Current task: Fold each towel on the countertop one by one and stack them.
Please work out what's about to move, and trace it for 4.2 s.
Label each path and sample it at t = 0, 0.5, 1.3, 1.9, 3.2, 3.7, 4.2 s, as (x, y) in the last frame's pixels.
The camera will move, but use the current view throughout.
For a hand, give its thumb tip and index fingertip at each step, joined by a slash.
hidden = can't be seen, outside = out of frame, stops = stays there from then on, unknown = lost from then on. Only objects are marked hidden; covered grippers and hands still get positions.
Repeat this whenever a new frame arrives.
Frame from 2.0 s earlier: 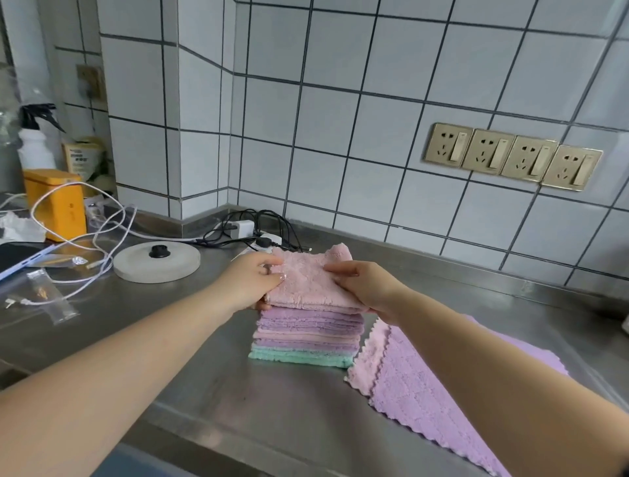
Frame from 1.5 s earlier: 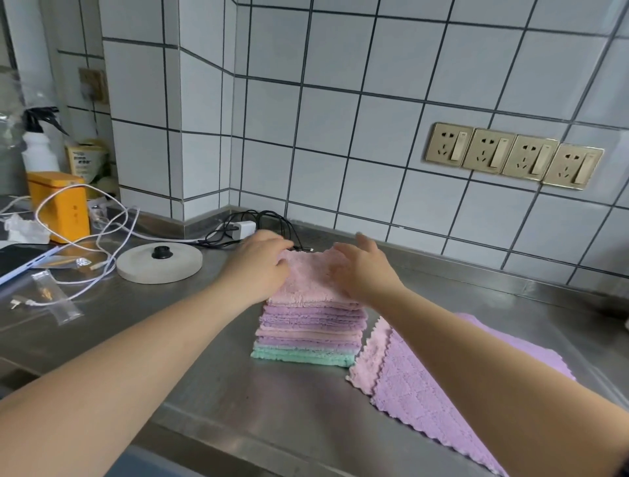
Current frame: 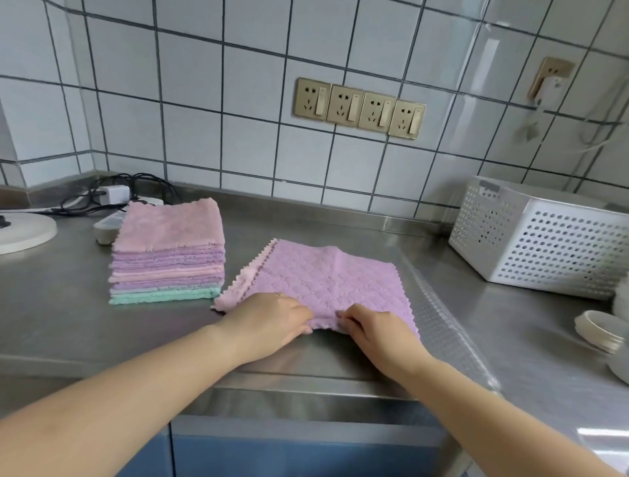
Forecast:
purple and grey towel: (332, 287) (335, 287) (333, 284) (351, 246) (339, 305) (336, 313) (338, 313)
left hand: (303, 330)/(292, 336) (315, 310)/(305, 307) (272, 304)/(288, 301) (268, 217)/(285, 216) (267, 257)/(262, 258) (267, 273)/(267, 271) (278, 274)/(280, 271)
right hand: (340, 319)/(344, 321) (325, 327)/(344, 327) (365, 326)/(352, 319) (433, 247)/(419, 239) (402, 283)/(406, 291) (395, 296)/(396, 298) (394, 284)/(398, 295)

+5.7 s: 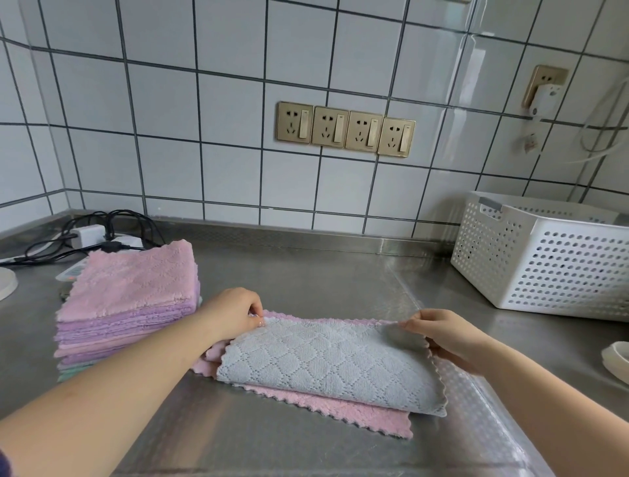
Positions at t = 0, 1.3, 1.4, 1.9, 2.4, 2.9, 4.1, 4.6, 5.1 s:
purple and grey towel: (332, 364) (327, 350) (328, 349) (333, 348) (344, 335) (339, 367) (332, 388) (267, 391) (258, 374)
left hand: (264, 317)/(262, 314) (252, 292)/(252, 292) (251, 290)/(252, 292) (243, 285)/(243, 286) (233, 272)/(228, 272) (214, 288)/(208, 292) (314, 341)/(322, 330) (236, 307)/(251, 328) (247, 329)/(255, 309)
right hand: (399, 326)/(411, 334) (393, 318)/(393, 332) (392, 322)/(389, 332) (424, 318)/(435, 323) (456, 278)/(463, 295) (466, 290)/(478, 315) (393, 322)/(384, 290) (236, 330)/(245, 310) (268, 411)/(246, 398)

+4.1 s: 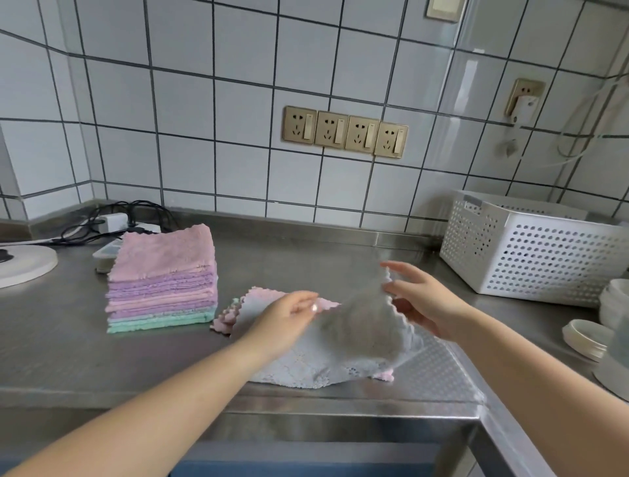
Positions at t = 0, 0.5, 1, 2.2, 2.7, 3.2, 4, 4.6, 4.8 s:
purple and grey towel: (329, 342) (275, 342) (267, 331) (276, 342) (265, 320) (181, 214) (165, 242) (177, 265) (184, 248)
left hand: (316, 305)/(322, 297) (252, 276)/(264, 294) (259, 296)/(266, 282) (244, 329)/(240, 300) (237, 316)/(238, 300) (156, 214)/(161, 190) (141, 244)/(146, 229) (170, 247)/(172, 234) (175, 233)/(186, 222)
right hand: (380, 290)/(374, 266) (253, 293)/(259, 280) (278, 356)/(261, 345) (320, 330)/(325, 313) (290, 309)/(286, 285) (218, 211)/(210, 200) (197, 238)/(192, 236) (177, 244)/(189, 234) (205, 233)/(213, 224)

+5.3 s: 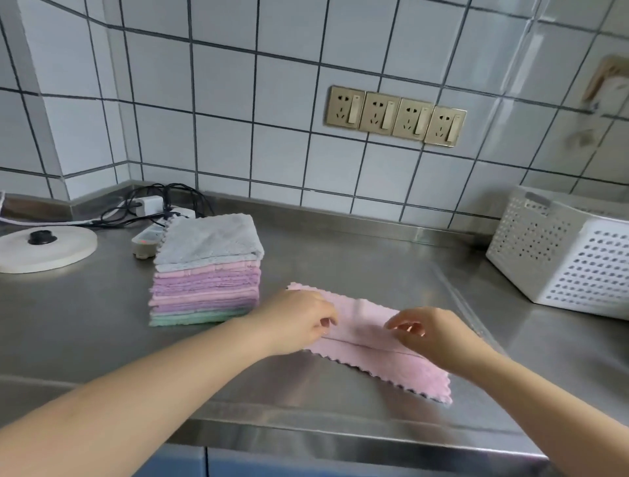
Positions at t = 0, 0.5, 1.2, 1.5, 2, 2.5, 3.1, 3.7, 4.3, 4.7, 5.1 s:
pink and green towel: (366, 339) (360, 335) (354, 334) (360, 304) (361, 305) (360, 308) (359, 310) (360, 314) (354, 316) (361, 319) (347, 315)
left hand: (328, 316)/(342, 316) (329, 316)/(336, 319) (310, 272)/(314, 277) (321, 226)/(322, 225) (302, 292)/(308, 289) (288, 298)/(295, 298) (285, 302)/(291, 298) (348, 289)/(363, 273) (354, 298)/(340, 275) (345, 301)/(331, 278) (412, 351)/(432, 350)
right hand: (393, 331)/(382, 327) (407, 372)/(409, 382) (421, 301)/(417, 304) (437, 247)/(435, 247) (431, 327)/(421, 320) (426, 340)/(425, 333) (435, 361)/(424, 352) (387, 307)/(383, 290) (373, 305)/(385, 289) (411, 309)/(417, 298) (427, 309)/(428, 302)

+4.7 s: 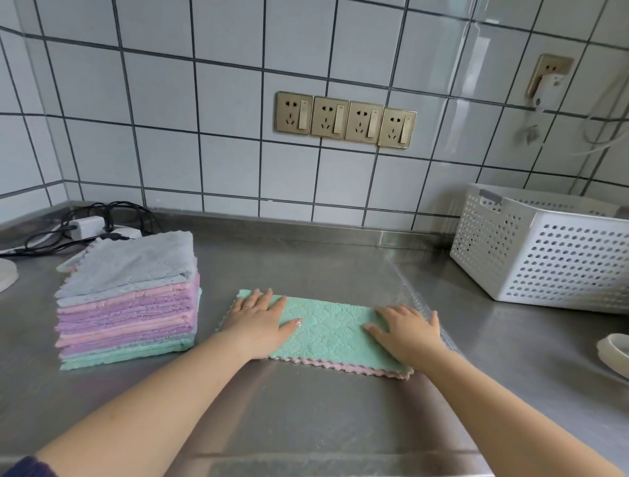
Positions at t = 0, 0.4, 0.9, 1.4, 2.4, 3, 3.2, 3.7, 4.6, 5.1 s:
pink and green towel: (324, 332) (310, 331) (290, 330) (266, 345) (253, 347) (259, 349) (271, 319) (188, 205) (144, 254) (145, 254)
left hand: (297, 318)/(285, 293) (364, 369)/(387, 365) (313, 348)/(334, 361) (239, 363)/(224, 312) (267, 360)/(263, 327) (238, 369)/(240, 328) (225, 341)/(225, 305) (132, 210)/(131, 170) (98, 250)/(103, 235) (88, 249)/(109, 277)
right hand: (368, 319)/(377, 306) (385, 318)/(388, 310) (379, 295)/(366, 300) (284, 311)/(278, 306) (266, 327)/(257, 306) (278, 327)/(282, 323) (282, 289)/(272, 265) (228, 188)/(220, 190) (173, 237)/(177, 244) (165, 237)/(184, 268)

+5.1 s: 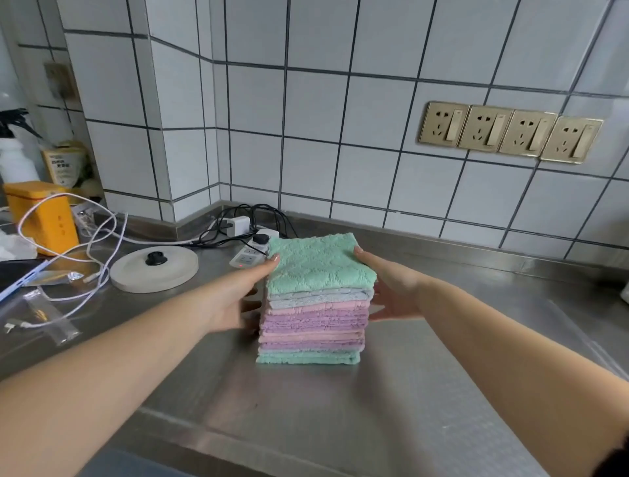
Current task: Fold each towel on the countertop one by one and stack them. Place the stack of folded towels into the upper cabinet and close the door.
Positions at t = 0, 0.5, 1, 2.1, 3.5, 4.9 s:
purple and grey towel: (319, 297) (319, 297) (450, 257) (362, 213) hidden hidden
pink and green towel: (318, 264) (330, 258) (422, 253) (394, 239) hidden hidden
stack of folded towels: (316, 307) (329, 296) (424, 268) (385, 255) hidden hidden
left hand: (288, 257)/(280, 279) (303, 262)/(301, 279) (398, 253)/(378, 264) (338, 210)/(351, 254) unknown
right hand: (345, 251)/(340, 278) (364, 257)/(342, 282) (461, 251)/(426, 259) (454, 209)/(407, 258) unknown

